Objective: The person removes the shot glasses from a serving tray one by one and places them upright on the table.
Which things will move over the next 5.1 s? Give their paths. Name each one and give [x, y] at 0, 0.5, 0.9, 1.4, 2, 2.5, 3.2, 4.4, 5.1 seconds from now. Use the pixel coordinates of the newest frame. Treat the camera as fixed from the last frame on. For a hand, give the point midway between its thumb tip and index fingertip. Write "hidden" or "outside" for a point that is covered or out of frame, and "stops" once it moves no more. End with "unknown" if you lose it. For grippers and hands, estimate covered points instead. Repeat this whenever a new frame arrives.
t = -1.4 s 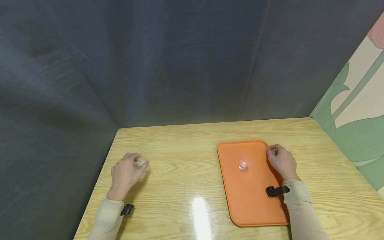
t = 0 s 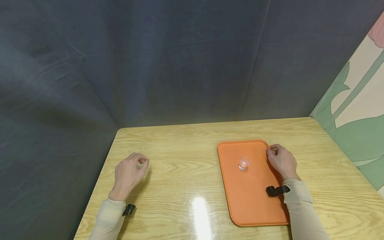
left hand: [152, 161] [159, 162] [170, 165] [183, 163] [208, 162] [222, 161] [236, 158] [251, 158] [252, 161]

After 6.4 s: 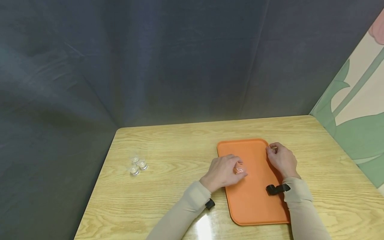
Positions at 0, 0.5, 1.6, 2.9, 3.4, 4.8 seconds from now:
clear shot glass: [239, 168] [235, 167] [222, 163] [199, 163] [188, 165] [148, 152]
left hand: [249, 168] [245, 168] [230, 165] [208, 162] [197, 164] [154, 149]

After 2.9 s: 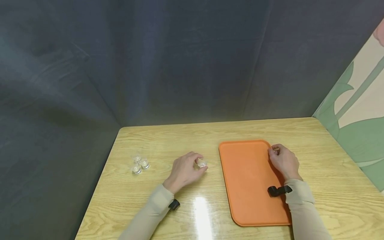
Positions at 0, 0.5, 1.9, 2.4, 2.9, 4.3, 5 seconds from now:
clear shot glass: [201, 163] [189, 165] [150, 151] [141, 150] [124, 154] [127, 163] hidden
left hand: [210, 162] [198, 164] [157, 148] [146, 147] [128, 149] [133, 160] [142, 151]

